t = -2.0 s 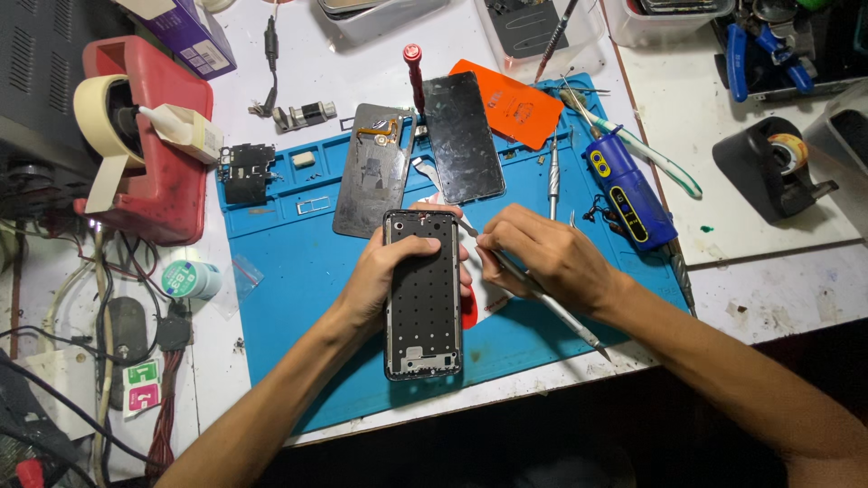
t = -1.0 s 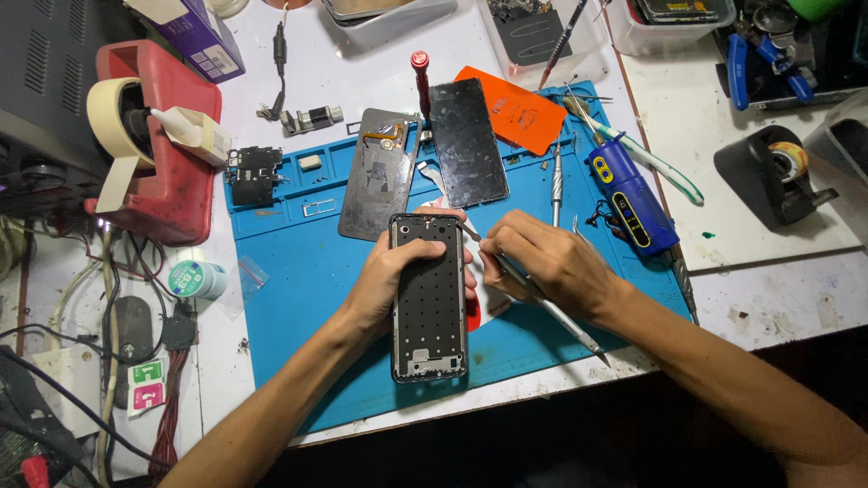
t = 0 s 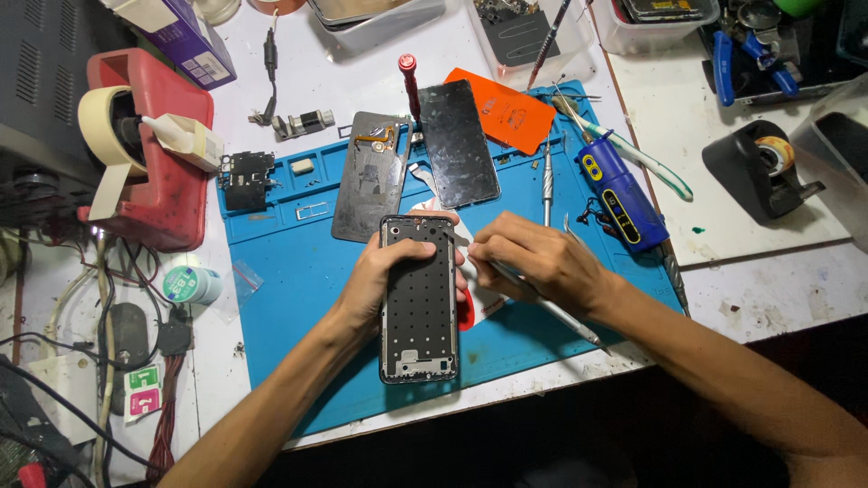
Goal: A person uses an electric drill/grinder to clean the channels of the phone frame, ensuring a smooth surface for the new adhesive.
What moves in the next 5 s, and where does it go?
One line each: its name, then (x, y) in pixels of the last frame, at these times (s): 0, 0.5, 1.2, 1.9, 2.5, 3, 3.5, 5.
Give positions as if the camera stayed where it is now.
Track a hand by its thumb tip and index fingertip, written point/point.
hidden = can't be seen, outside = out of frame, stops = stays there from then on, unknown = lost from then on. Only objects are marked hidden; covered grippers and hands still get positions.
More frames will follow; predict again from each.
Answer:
silver scraper knife: (532, 289) (531, 291) (526, 292) (536, 288) (536, 285) (538, 285) (539, 285) (505, 251)
left hand: (465, 234)/(447, 228) (459, 240)/(451, 223) (446, 254)/(468, 217) (477, 241)/(460, 230) (472, 245)/(456, 229) (461, 255)/(463, 241) (460, 256)/(468, 247) (441, 264)/(479, 229)
right hand: (478, 268)/(487, 273) (485, 255)/(490, 263) (470, 252)/(481, 262) (484, 258)/(495, 266) (481, 259)/(493, 264) (481, 264)/(494, 267) (478, 263)/(492, 271) (478, 235)/(459, 218)

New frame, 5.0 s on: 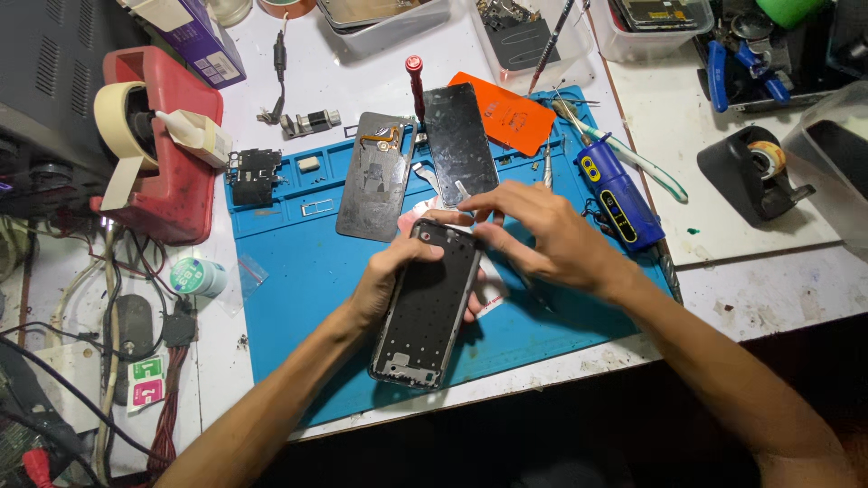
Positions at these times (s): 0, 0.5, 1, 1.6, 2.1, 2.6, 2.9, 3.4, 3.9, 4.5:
black phone frame: (426, 304) (423, 206) (365, 189) (341, 184) stops
blue electric mini grinder: (618, 195) (618, 195) (616, 194) (575, 192) (556, 202) (552, 210) (551, 214) stops
left hand: (442, 256)/(478, 224) (461, 236)/(478, 227) (387, 190)/(388, 145) (384, 184)/(360, 137) (383, 187)/(355, 126) (391, 193)/(365, 137) stops
right hand: (478, 229)/(460, 213) (504, 208)/(492, 187) (573, 165)/(628, 137) (559, 228)/(534, 171) (538, 232)/(529, 174) (532, 243)/(524, 182) (533, 247)/(524, 186) (536, 249)/(524, 187) (536, 247)/(526, 185) (534, 254)/(521, 190)

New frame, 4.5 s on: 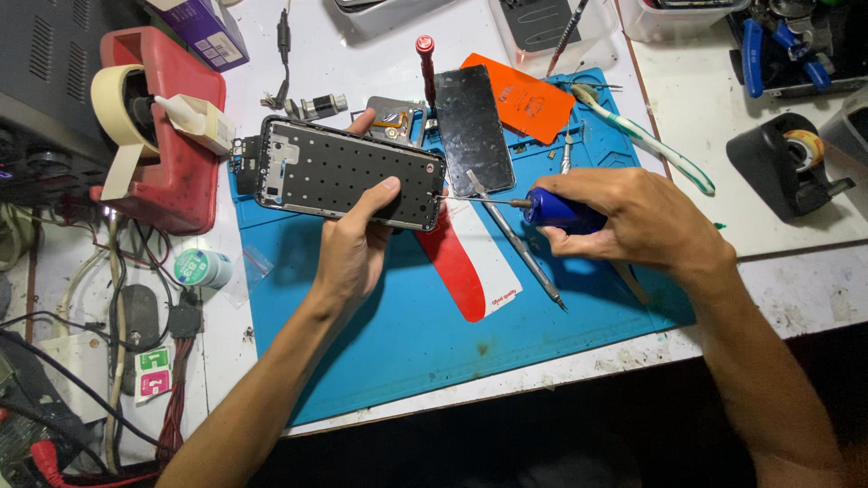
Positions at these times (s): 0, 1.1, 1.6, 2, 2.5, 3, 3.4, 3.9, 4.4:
right hand: (548, 249)/(536, 182) (544, 253)/(532, 194) (549, 248)/(537, 179) (540, 257)/(529, 198) (538, 254)/(529, 206) (537, 254)/(530, 208) (549, 235)/(542, 176) (545, 242)/(539, 181) (545, 243)/(536, 182)

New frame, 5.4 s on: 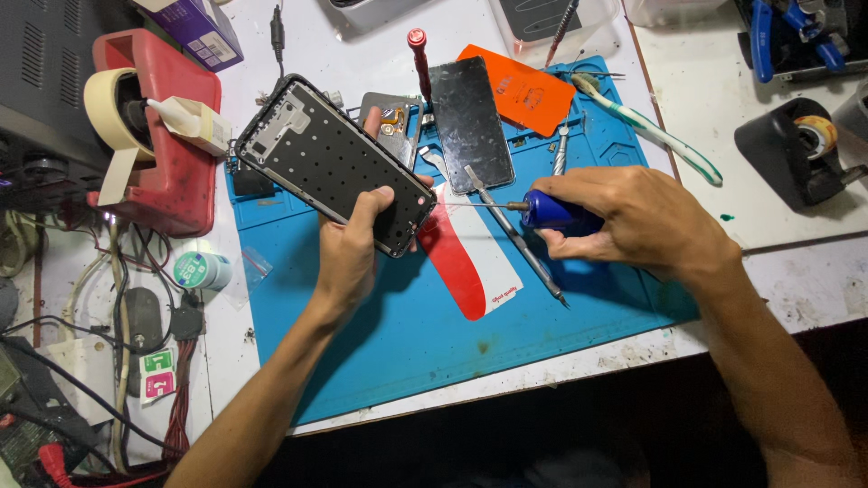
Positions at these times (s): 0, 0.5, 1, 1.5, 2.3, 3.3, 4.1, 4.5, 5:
black phone frame: (336, 165) (341, 168) (383, 181) (352, 173) (340, 177) (358, 177) (373, 204) stops
silver scraper knife: (517, 237) (517, 237) (517, 237) (517, 237) (517, 237) (517, 237) (517, 237) (512, 241) (580, 233)
blue electric mini grinder: (566, 214) (566, 215) (558, 245) (558, 239) (557, 231) (635, 136) (638, 192) (615, 190) (615, 190)
left hand: (388, 189)/(363, 116) (401, 193)/(376, 121) (412, 227)/(438, 178) (397, 207)/(422, 182) (387, 204)/(408, 168) (400, 204)/(408, 140) (366, 181)/(408, 156) (350, 176)/(402, 153) (367, 180)/(388, 151)
right hand: (545, 254)/(535, 187) (542, 253)/(535, 190) (543, 275)/(524, 220) (537, 268)/(524, 218) (528, 258)/(520, 212) (598, 157)/(637, 106) (620, 116)/(649, 119) (503, 229)/(488, 203) (534, 212)/(534, 190)

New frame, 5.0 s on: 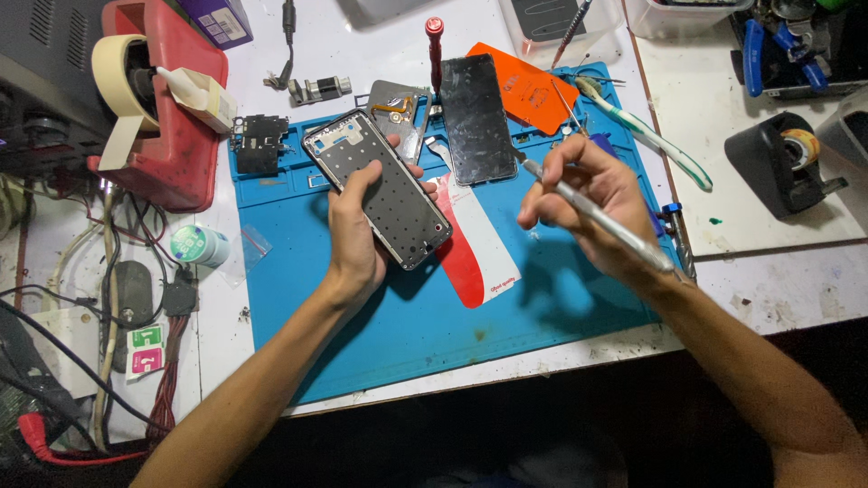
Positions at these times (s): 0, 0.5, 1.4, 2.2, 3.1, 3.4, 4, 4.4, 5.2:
silver scraper knife: (595, 214) (523, 275) (513, 290) (509, 292) (511, 295) (511, 295) (512, 297) (512, 294) (512, 277)
left hand: (378, 164)/(397, 139) (399, 173)/(399, 138) stops
right hand: (541, 203)/(541, 182) (478, 249)/(479, 235) (469, 262)/(479, 258) (471, 261)/(483, 270) (469, 258)/(482, 271) (470, 262)/(481, 273) (470, 259)/(482, 273) (470, 259)/(482, 274) (481, 252)/(483, 246)

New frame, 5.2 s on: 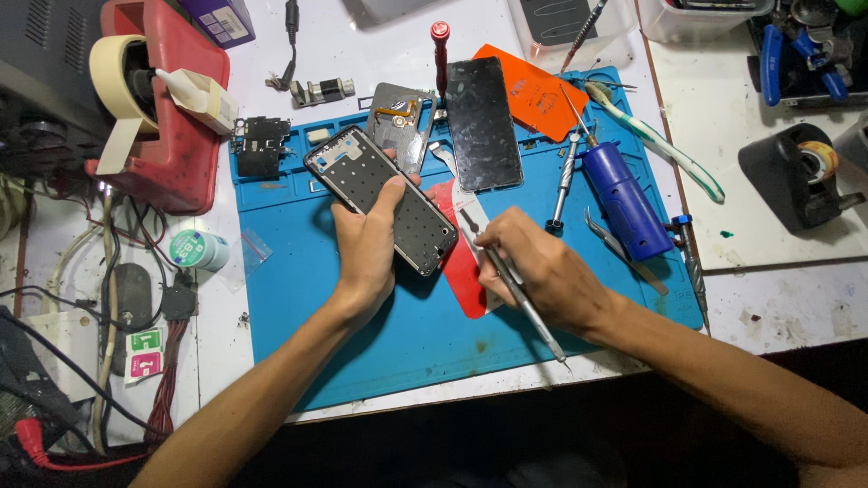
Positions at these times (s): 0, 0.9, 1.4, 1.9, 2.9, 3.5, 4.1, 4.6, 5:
black phone frame: (382, 201) (389, 196) (391, 197) (394, 201) (377, 190) (379, 190) (377, 183) stops
silver scraper knife: (515, 290) (521, 273) (492, 258) stops
blue electric mini grinder: (625, 201) (625, 201) (625, 201) (621, 196) (555, 218) (551, 201) (550, 221) (552, 226) (553, 233)
left hand: (398, 177)/(392, 154) (414, 173)/(415, 153) (417, 174)/(416, 158) (414, 177)/(414, 149) (318, 138)/(410, 151) (322, 135)/(406, 142) (329, 130)/(408, 144) (333, 131)/(415, 151) (324, 128)/(408, 141)
right hand: (485, 262)/(487, 256) (486, 241)/(480, 243) (515, 222)/(478, 223) (579, 181)/(637, 127) (534, 251)/(539, 196) (528, 236)/(538, 179) (532, 246)/(523, 191) (533, 251)/(525, 198) (532, 257)/(526, 208)

